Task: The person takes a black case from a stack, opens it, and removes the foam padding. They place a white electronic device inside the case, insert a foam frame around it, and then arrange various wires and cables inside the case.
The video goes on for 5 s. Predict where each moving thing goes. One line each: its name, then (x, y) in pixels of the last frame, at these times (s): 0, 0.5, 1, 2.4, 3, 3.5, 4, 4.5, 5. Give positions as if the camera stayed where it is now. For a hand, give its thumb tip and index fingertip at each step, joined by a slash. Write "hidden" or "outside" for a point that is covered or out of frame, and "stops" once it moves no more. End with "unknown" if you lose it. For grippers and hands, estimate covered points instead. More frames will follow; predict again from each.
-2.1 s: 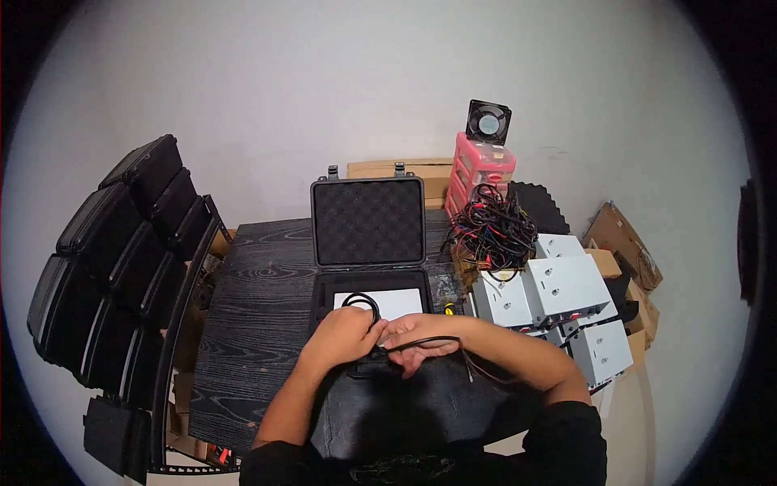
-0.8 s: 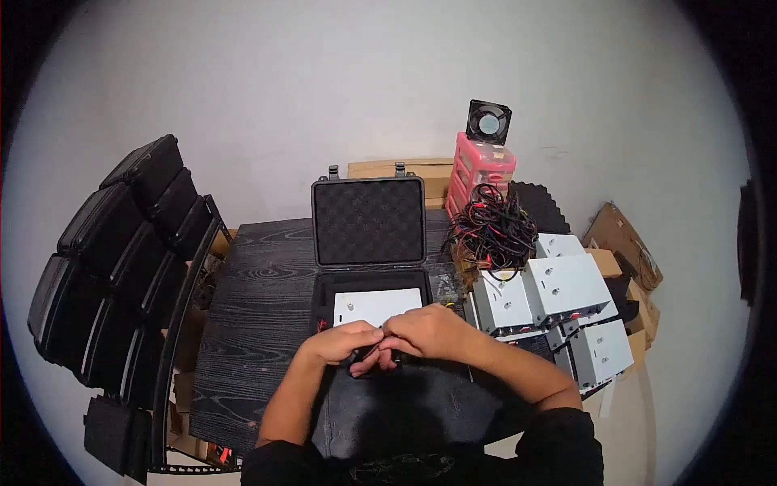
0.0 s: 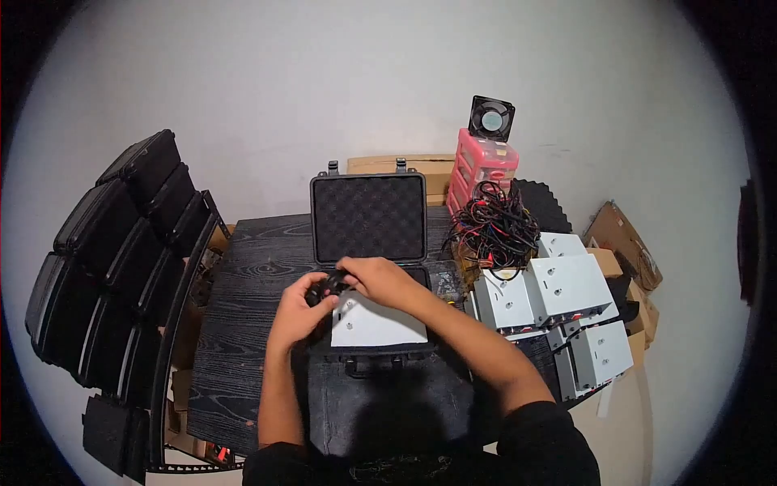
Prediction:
coiled black cable with red leads: (328, 286) (313, 281) (319, 284) (321, 287) (336, 277) (343, 283) (347, 280) hidden hidden
black sleeved cable with red wires and white connector: hidden hidden hidden hidden hidden hidden hidden (505, 214) (532, 198)
left hand: (335, 297)/(331, 284) (316, 286)/(309, 281) (325, 304)/(311, 290) (326, 307)/(322, 274) (331, 283)/(324, 280) (335, 283)/(332, 280) (338, 286)/(339, 281) (345, 293)/(339, 284) (347, 291)/(342, 280)
right hand: (344, 279)/(342, 270) (322, 277)/(317, 266) (334, 278)/(326, 266) (330, 280)/(326, 277) (350, 269)/(351, 265) (367, 283)/(359, 282) (366, 289)/(360, 280) (500, 220)/(511, 205) (544, 197)/(546, 194)

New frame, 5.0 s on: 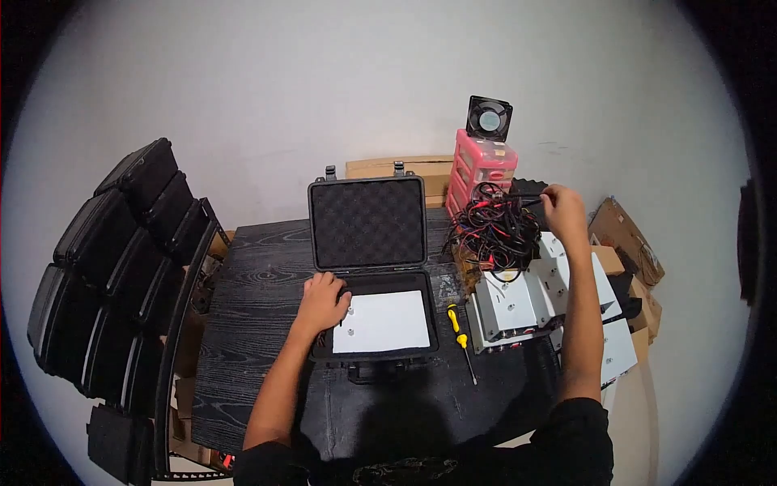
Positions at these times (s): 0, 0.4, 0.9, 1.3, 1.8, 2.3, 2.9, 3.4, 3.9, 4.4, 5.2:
black sleeved cable with red wires and white connector: (532, 198) (526, 206) (491, 222) (415, 309) (411, 321) (388, 292) (408, 221) (367, 277) (360, 278) (365, 283) (368, 278)
left hand: (348, 297)/(343, 285) (351, 296)/(350, 285) (364, 297)/(364, 273) (345, 264)/(376, 267) (385, 305)/(405, 306) (351, 275)/(377, 281) (420, 355)/(429, 339) (365, 289)/(358, 261) (348, 284)/(347, 275) (346, 290)/(344, 275) (341, 288)/(345, 280)
right hand: (544, 197)/(546, 194) (547, 216)/(545, 205) (515, 225)/(509, 216) (450, 299)/(443, 290) (435, 352)/(406, 312) (399, 310)/(383, 307) (402, 238)/(387, 228) (383, 290)/(381, 282) (378, 278)/(374, 273) (393, 283)/(384, 271) (402, 291)/(398, 283)

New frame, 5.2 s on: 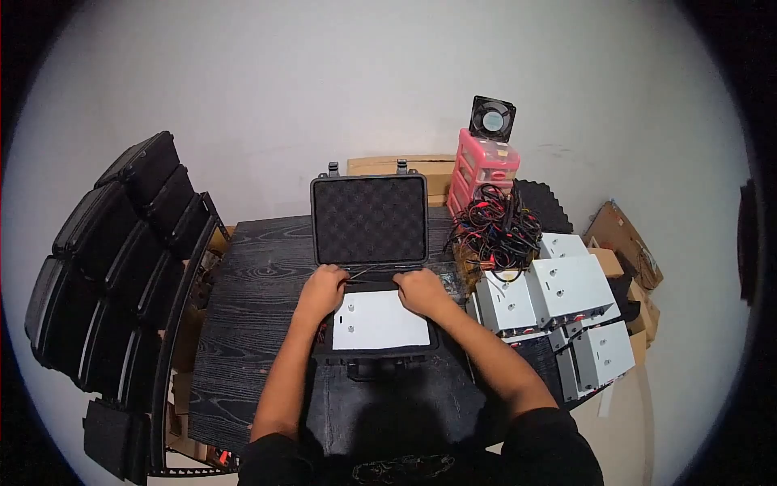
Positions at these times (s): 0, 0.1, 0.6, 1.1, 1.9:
short black sleeved cable with colored wires: hidden hidden hidden (511, 209) (458, 208)
left hand: (342, 285)/(346, 276) (343, 285)/(349, 278) (342, 285)/(350, 276) (345, 294)/(346, 286) (366, 273)/(365, 250)
right hand: (403, 289)/(399, 281) (401, 287)/(395, 273) (405, 288)/(400, 274) (505, 225)/(516, 209) (484, 235)/(473, 212)

